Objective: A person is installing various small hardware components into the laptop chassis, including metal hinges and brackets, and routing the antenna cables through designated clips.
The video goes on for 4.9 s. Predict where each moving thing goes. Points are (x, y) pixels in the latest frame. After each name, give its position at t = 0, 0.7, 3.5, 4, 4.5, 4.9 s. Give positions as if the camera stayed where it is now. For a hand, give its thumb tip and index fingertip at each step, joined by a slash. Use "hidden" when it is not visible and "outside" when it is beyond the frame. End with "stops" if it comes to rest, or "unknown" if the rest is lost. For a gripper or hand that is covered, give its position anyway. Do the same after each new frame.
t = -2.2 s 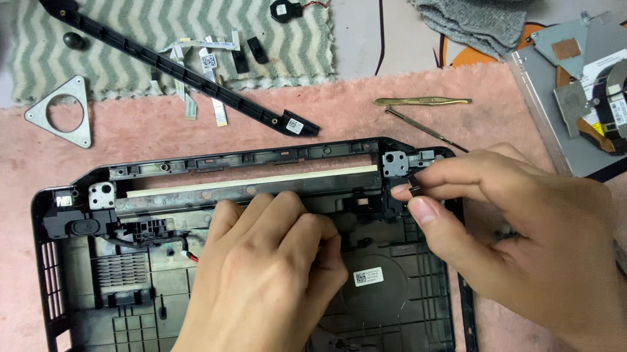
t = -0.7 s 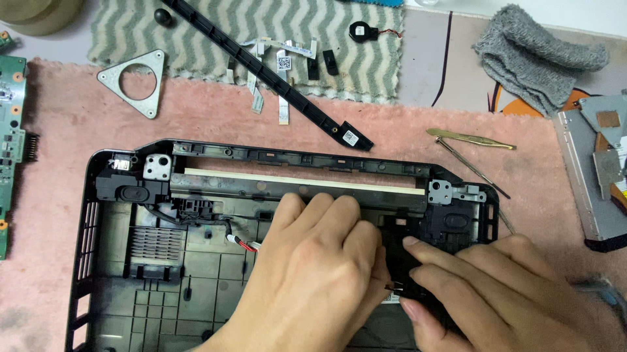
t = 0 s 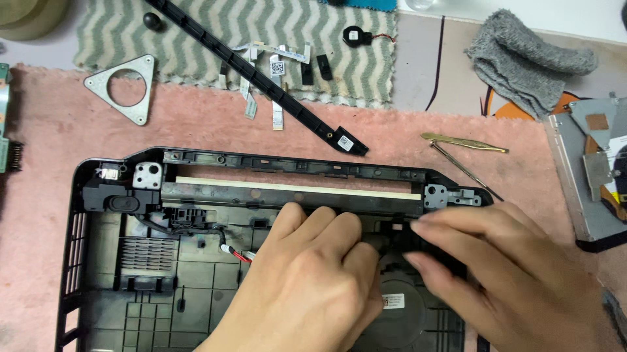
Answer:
right hand: (416, 264)/(412, 236) (426, 263)/(397, 222) (435, 245)/(419, 243) (502, 214)/(462, 202) (476, 256)/(427, 242) (435, 272)/(391, 242)

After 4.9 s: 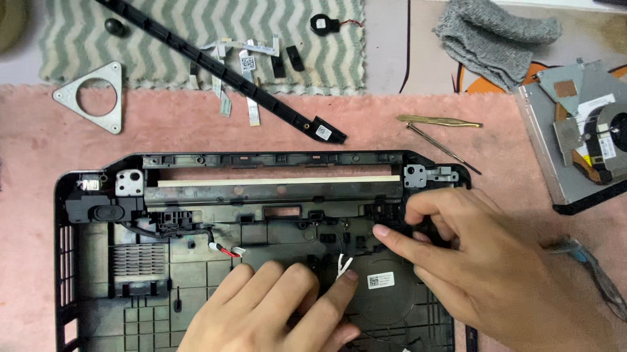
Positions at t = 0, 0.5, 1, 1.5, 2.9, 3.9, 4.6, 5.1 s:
thin black antenna cable bundle with white sleeves and connectors: (343, 267) (348, 240) (361, 243) (363, 248) (366, 245) (358, 245) (325, 258) (324, 251)
left hand: (360, 321)/(350, 272) (354, 257)/(332, 286) (355, 247)/(334, 269) (352, 245)/(338, 258) (359, 249)/(339, 258) (350, 251)/(351, 239) (341, 314)/(333, 316) (339, 336)/outside
right hand: (419, 247)/(375, 223) (397, 248)/(395, 230) (422, 251)/(377, 233) (415, 243)/(378, 238) (394, 248)/(391, 216) (406, 261)/(386, 240) (472, 207)/(433, 226) (467, 202)/(422, 221)

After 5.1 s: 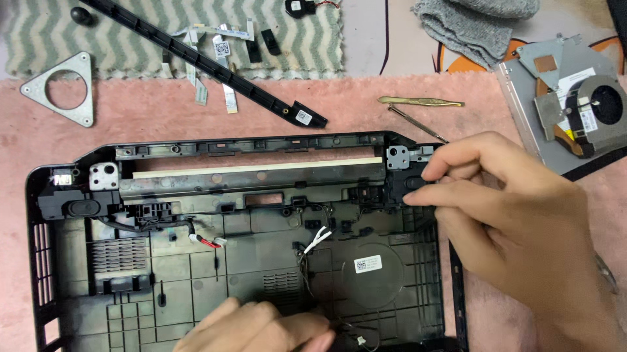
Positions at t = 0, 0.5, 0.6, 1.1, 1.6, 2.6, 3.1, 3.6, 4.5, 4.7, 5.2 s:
left hand: (332, 327)/(312, 348) (316, 292)/(314, 298) (314, 290)/(314, 296) (322, 292)/(318, 296) (319, 294)/(318, 296) (328, 289)/(298, 269) (277, 278)/(284, 260) (262, 281)/(273, 275) (308, 257)/(298, 212) (300, 259)/(299, 211) (287, 270)/(298, 208)
right hand: (452, 185)/(408, 207) (446, 187)/(403, 209) (443, 188)/(402, 209) (444, 189)/(399, 208) (436, 187)/(393, 209) (365, 248)/(322, 233) (365, 256)/(324, 237) (366, 260)/(320, 242) (365, 262)/(322, 245) (363, 261)/(322, 247) (352, 265)/(322, 249)

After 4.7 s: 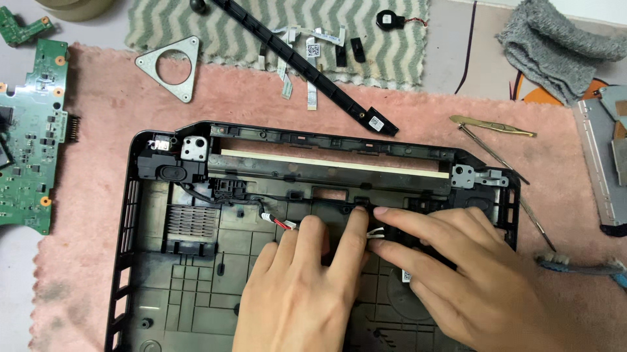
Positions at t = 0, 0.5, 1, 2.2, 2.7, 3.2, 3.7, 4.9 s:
left hand: (351, 254)/(358, 207) (338, 262)/(359, 205) (339, 243)/(359, 200) (341, 228)/(342, 236) (325, 232)/(338, 239) (324, 232)/(336, 237) (357, 240)/(344, 235) (339, 237)/(357, 228)
right hand: (414, 267)/(377, 245) (402, 269)/(374, 248) (394, 259)/(366, 244) (428, 239)/(383, 218) (420, 253)/(388, 230) (420, 238)/(393, 223) (428, 245)/(387, 231) (427, 245)/(380, 231)

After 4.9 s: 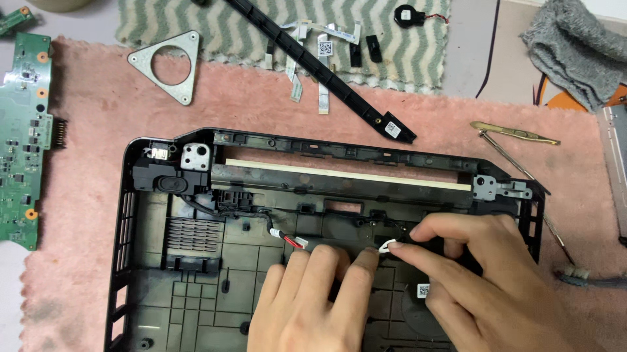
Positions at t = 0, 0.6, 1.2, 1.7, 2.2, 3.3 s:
left hand: (353, 258)/(372, 246) (359, 263)/(364, 259) (363, 283)/(370, 236) (348, 290)/(373, 254) (354, 286)/(368, 247) (349, 271)/(374, 251)
right hand: (445, 264)/(395, 247) (436, 276)/(393, 256) (431, 284)/(393, 254) (418, 294)/(386, 244) (418, 302)/(397, 283) (406, 312)/(386, 263)

